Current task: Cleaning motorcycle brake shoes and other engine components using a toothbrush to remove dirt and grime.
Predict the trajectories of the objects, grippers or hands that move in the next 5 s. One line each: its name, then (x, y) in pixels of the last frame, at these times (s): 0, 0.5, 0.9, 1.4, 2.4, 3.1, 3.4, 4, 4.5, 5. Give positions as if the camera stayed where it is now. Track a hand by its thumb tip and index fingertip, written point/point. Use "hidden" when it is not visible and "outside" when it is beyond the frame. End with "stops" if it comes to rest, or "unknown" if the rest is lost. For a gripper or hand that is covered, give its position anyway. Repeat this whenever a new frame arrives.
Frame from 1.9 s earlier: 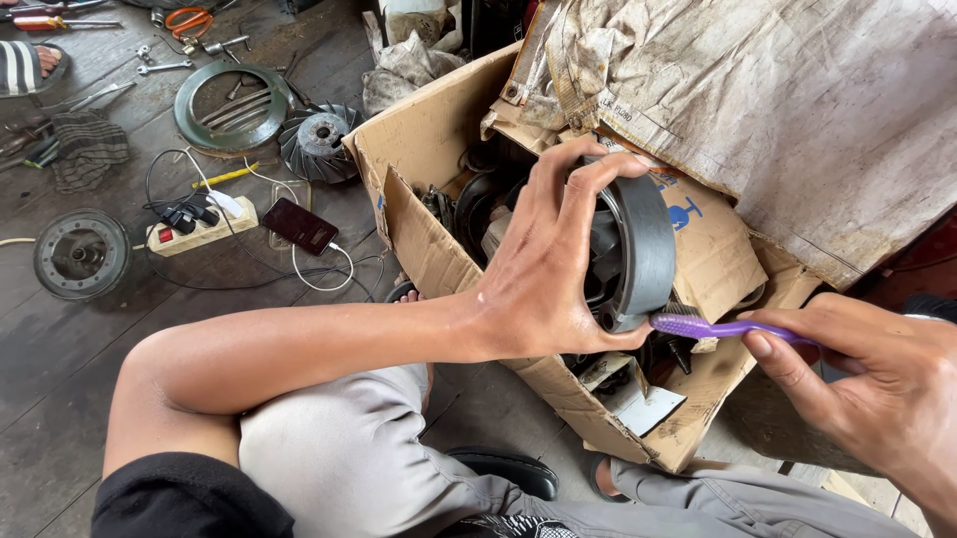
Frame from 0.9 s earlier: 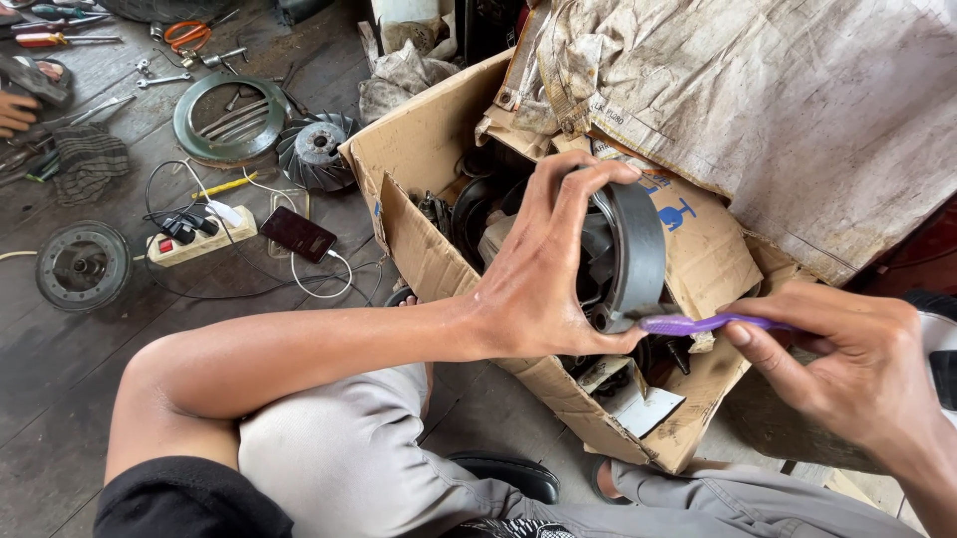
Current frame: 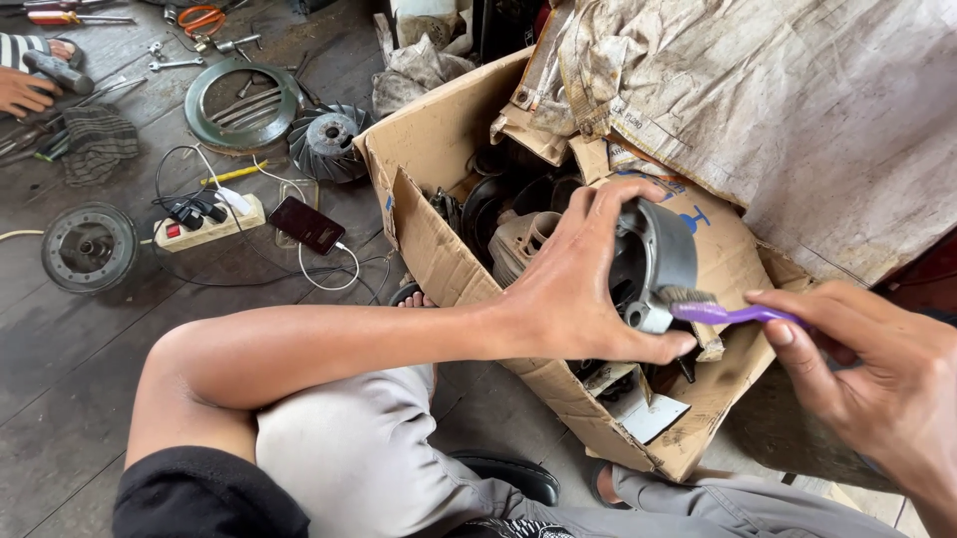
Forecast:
curved gray metal brake shoe: (670, 259) (657, 256) (655, 257) (657, 263) stops
purple toothbrush: (745, 314) (740, 313) (751, 313) (764, 293) (732, 350) (722, 348) (738, 320) (724, 350) (753, 322) (762, 322)
left hand: (679, 341)/(653, 190) (663, 332)/(636, 197) (664, 338)/(639, 198) (666, 346)/(641, 201) (657, 366)/(644, 212) (661, 363)/(644, 224) (662, 359)/(644, 217) (659, 360)/(642, 215) (661, 354)/(642, 210) (663, 352)/(644, 206)
right hand: (770, 319)/(759, 296) (772, 325)/(767, 289) (768, 327)/(762, 312) (780, 305)/(775, 289) (750, 361)/(735, 346) (736, 362)/(726, 345) (759, 334)/(749, 318) (743, 364)/(733, 344) (773, 338)/(759, 315) (776, 339)/(756, 317)

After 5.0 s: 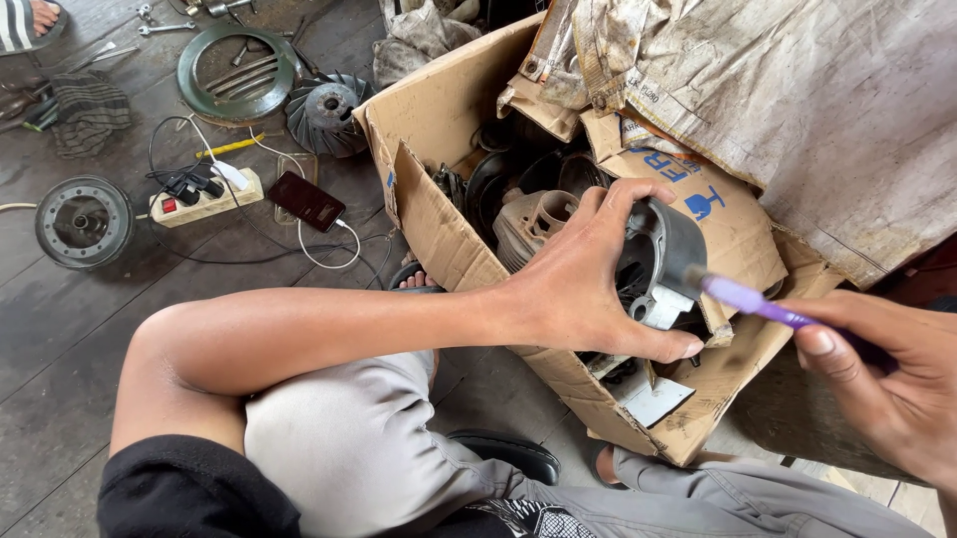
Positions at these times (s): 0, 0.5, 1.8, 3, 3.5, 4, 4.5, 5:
curved gray metal brake shoe: (677, 257) (678, 260) (677, 257) (672, 259) (694, 276) (696, 284) stops
purple toothbrush: (782, 315) (740, 338) (760, 321) (737, 346) (753, 346) (753, 355) (790, 264) (774, 336)
left hand: (678, 345)/(664, 191) (681, 353)/(665, 199) (680, 349)/(661, 188) (678, 354)/(660, 198) (685, 374)/(695, 210) (678, 381)/(703, 214) (687, 381)/(718, 210) (684, 379)/(709, 209)
right hand: (797, 334)/(776, 310) (763, 360)/(750, 332) (781, 341)/(756, 313) (764, 367)/(742, 339) (780, 367)/(758, 340) (777, 379)/(755, 347) (824, 294)/(784, 285) (799, 354)/(765, 334)

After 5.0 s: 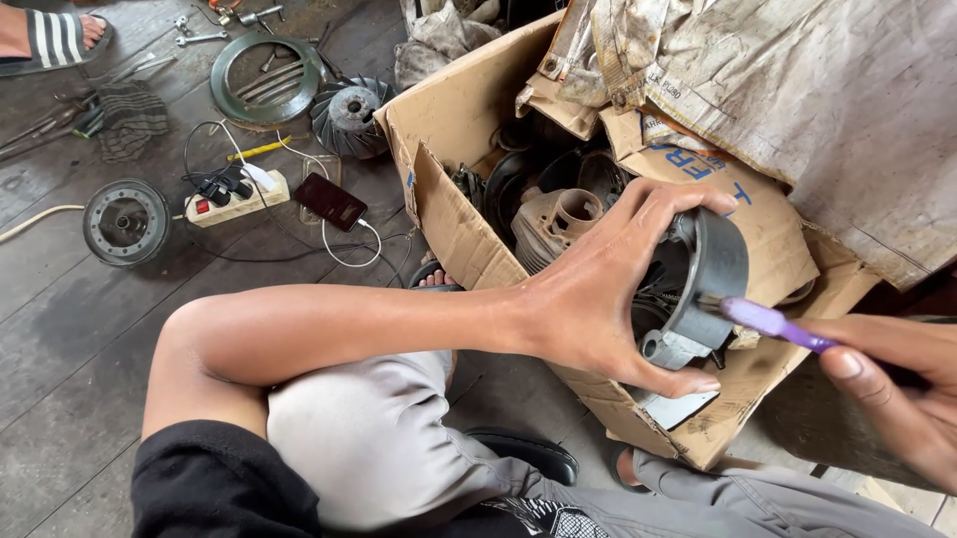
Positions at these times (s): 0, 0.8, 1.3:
purple toothbrush: (799, 335) (807, 282) (813, 285)
right hand: (824, 354)/(789, 333) (841, 310)/(797, 301) (839, 322)/(803, 301)

